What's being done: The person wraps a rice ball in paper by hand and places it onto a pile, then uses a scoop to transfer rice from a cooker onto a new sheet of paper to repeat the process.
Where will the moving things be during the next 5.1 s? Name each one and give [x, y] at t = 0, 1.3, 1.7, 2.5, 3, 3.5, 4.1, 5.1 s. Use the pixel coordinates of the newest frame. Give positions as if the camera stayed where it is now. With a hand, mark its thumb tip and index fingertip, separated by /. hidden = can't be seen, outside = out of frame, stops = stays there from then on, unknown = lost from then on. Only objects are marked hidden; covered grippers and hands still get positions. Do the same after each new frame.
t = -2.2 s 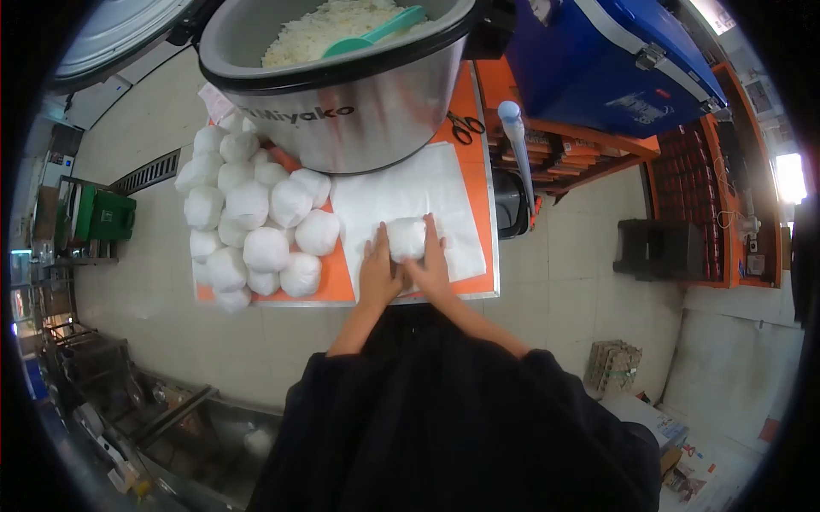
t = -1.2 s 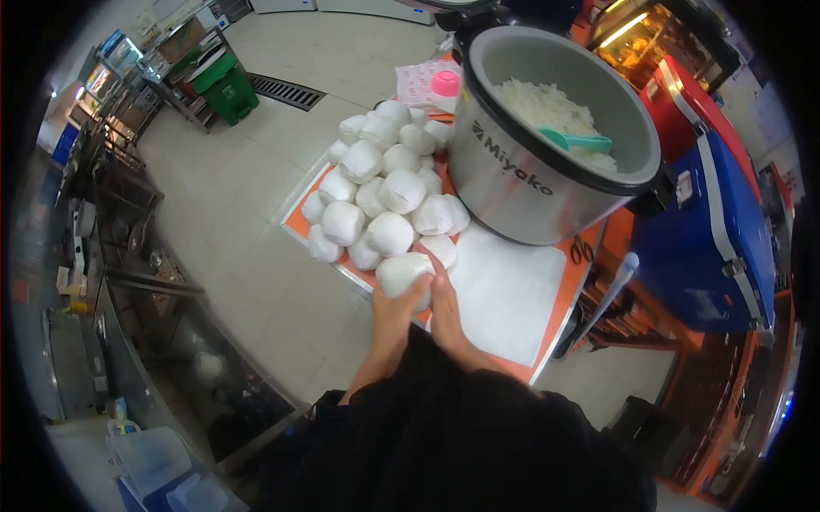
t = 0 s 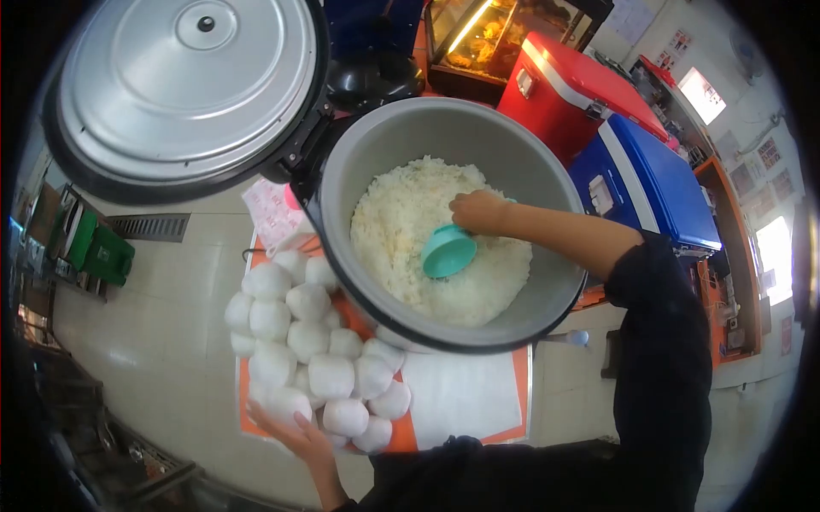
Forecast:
teal plastic rice scoop: [448, 250] [466, 299] [467, 275] [434, 279] [405, 197] [389, 266] [392, 271] [475, 384]
left hand: [298, 403]/[256, 396] [411, 337]/[389, 313] [403, 347]/[382, 322] [406, 342]/[385, 318] [404, 335]/[385, 315] [405, 341]/[392, 324] [413, 342]/[353, 287] [460, 438]/[419, 410]
right hand: [471, 220]/[461, 216] [459, 266]/[482, 281] [474, 257]/[474, 260] [444, 242]/[475, 274] [425, 182]/[433, 196] [408, 244]/[423, 277] [420, 245]/[430, 273] [491, 380]/[488, 396]

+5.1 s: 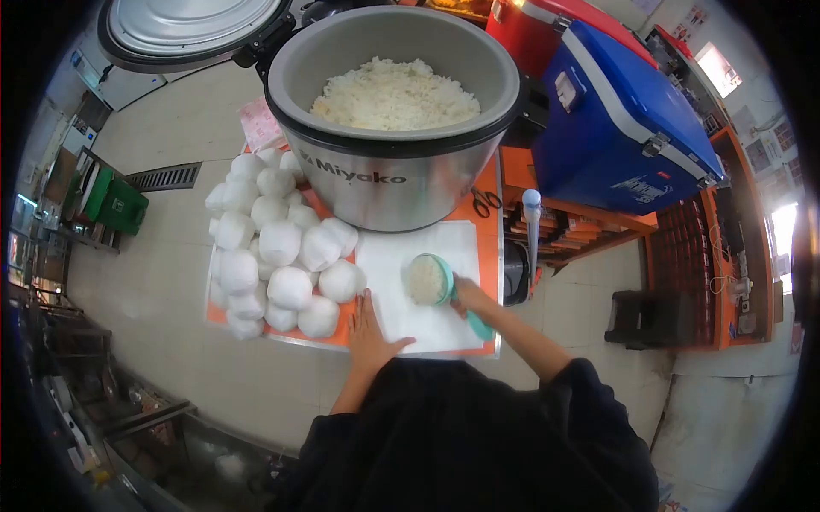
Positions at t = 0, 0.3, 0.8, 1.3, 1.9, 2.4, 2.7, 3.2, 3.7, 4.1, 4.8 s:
teal plastic rice scoop: [436, 280] [425, 289] [418, 257] [396, 118] stops
rice ball with white paper wrapper: [416, 288] [416, 288] [416, 288] [416, 288] [421, 287] [422, 308] [424, 303] [424, 297] [424, 294] [417, 303] [425, 311]
left hand: [411, 336]/[365, 290] [412, 339]/[367, 290] [395, 341]/[376, 298] [382, 347]/[384, 334] [404, 356]/[402, 349] [374, 344]/[386, 339] [361, 324]/[368, 317] [435, 348]/[431, 319] [466, 332]/[428, 298] [460, 340]/[429, 302] [359, 291]/[371, 276]
right hand: [450, 272]/[446, 290] [428, 310]/[439, 290] [432, 290]/[443, 245] [370, 82]/[364, 59] [426, 329]/[426, 321] [448, 364]/[439, 349] [481, 311]/[477, 313] [435, 268]/[440, 249] [421, 271]/[419, 253] [434, 305]/[423, 295] [431, 333]/[422, 308]

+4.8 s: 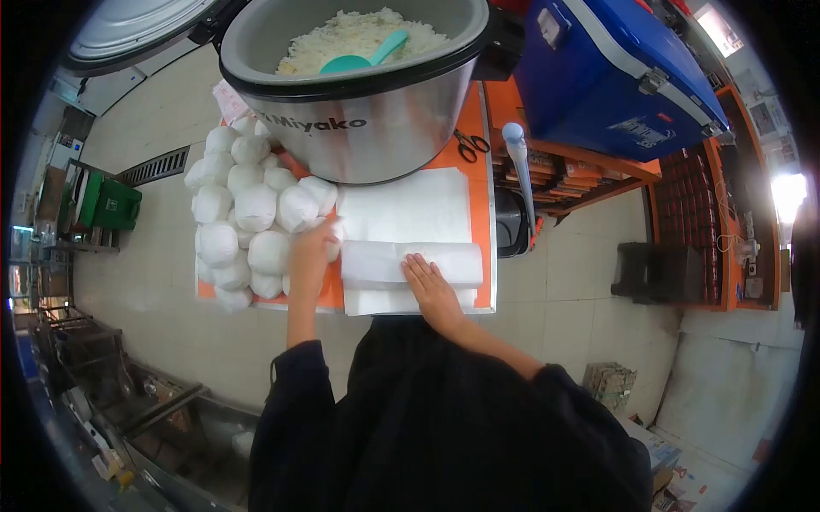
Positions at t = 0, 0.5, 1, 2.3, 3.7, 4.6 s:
teal plastic rice scoop: [356, 63] [356, 63] [356, 63] [356, 63] [366, 86] [412, 50]
rice ball with white paper wrapper: [410, 264] [413, 264] [415, 257] [382, 249] [239, 169] [232, 178]
left hand: [338, 248]/[350, 231] [398, 289]/[386, 259] [384, 268]/[386, 259] [364, 255]/[355, 230] [241, 162]/[236, 138] [334, 122]/[238, 111]
right hand: [418, 288]/[407, 261] [436, 291]/[445, 264] [444, 261]/[449, 256] [376, 251]/[378, 217] [383, 59]/[367, 59] [401, 35]/[418, 35]

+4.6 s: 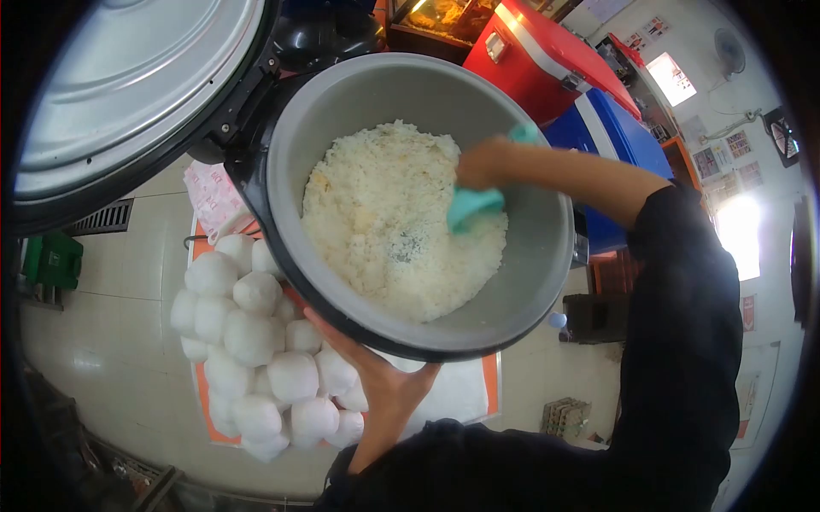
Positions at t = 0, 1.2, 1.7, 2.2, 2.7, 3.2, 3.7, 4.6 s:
teal plastic rice scoop: [474, 205] [385, 138] [365, 257] [451, 241] [418, 202] [387, 274] [386, 217] [381, 267]
left hand: [451, 342]/[316, 316] [380, 329]/[298, 287] [378, 346]/[334, 311] [389, 334]/[333, 287] [383, 343]/[338, 301] [387, 339]/[346, 301] [374, 337]/[351, 313] [386, 343]/[323, 289]
right hand: [462, 180]/[473, 178] [407, 120]/[414, 136] [371, 228]/[393, 245] [450, 230]/[478, 252] [434, 190]/[445, 195] [402, 252]/[423, 273] [397, 208]/[418, 233] [396, 245]/[421, 275]

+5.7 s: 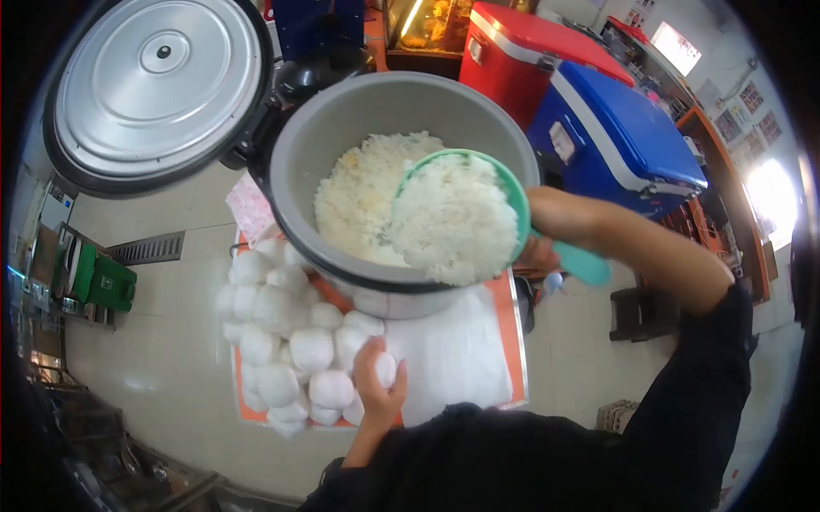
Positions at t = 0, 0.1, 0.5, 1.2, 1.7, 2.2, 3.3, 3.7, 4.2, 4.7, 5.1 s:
teal plastic rice scoop: [468, 215] [509, 279] [467, 347] [445, 358] [430, 165] [413, 229] stops
rice ball with white paper wrapper: hidden hidden [448, 364] [448, 364] [448, 364] [448, 364] [444, 358] [444, 357] [451, 382] [446, 374] [445, 372]
left hand: [404, 362]/[377, 339] [428, 380]/[420, 362] [454, 397]/[414, 368] [453, 400]/[411, 367] [420, 420]/[418, 404] [421, 415]/[423, 408] [416, 418]/[402, 408] [433, 409]/[426, 398] [419, 404]/[407, 390] [403, 384]/[396, 385] [475, 416]/[460, 389]
right hand: [488, 209]/[505, 238] [521, 280]/[524, 307] [474, 329]/[484, 346] [453, 372]/[464, 354] [466, 178]/[453, 140] [473, 347]/[462, 339] [435, 403]/[437, 404] [463, 408]/[461, 394] [486, 419]/[476, 414] [490, 365]/[496, 368] [454, 337]/[456, 318]

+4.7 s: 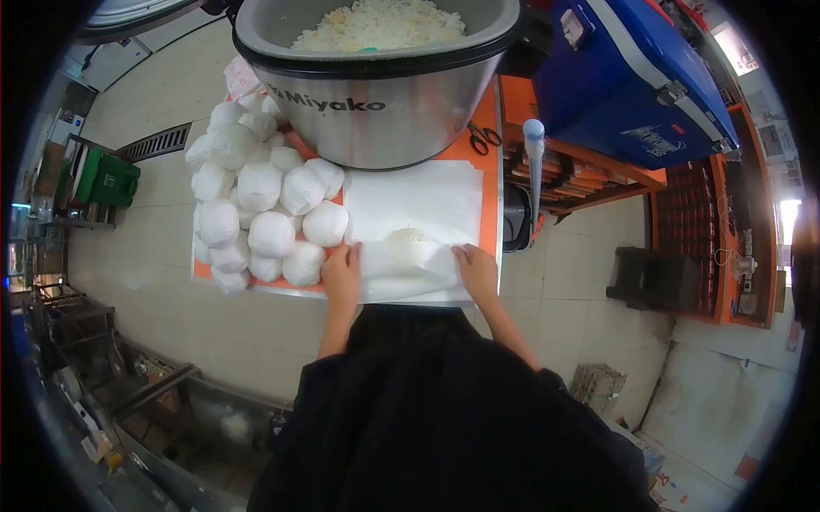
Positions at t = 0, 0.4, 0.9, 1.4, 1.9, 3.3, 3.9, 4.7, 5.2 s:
rice ball with white paper wrapper: [409, 251] [406, 245] [409, 241] [407, 246] [410, 260] [416, 258] [410, 243] [277, 251] [226, 184]
left hand: [354, 246]/[347, 248] [427, 302]/[413, 261] [444, 292]/[410, 250] [442, 296]/[412, 253] [416, 287]/[404, 250] [392, 256]/[396, 227] [409, 263]/[379, 231] [278, 263]/[261, 244] [219, 174]/[209, 176]
right hand: [458, 247]/[465, 253] [419, 200]/[423, 177] [414, 227]/[414, 214] [420, 249]/[409, 243] [405, 292]/[412, 258] [440, 260]/[436, 251] [430, 228]/[423, 215] [264, 238]/[270, 222] [261, 168]/[247, 96]

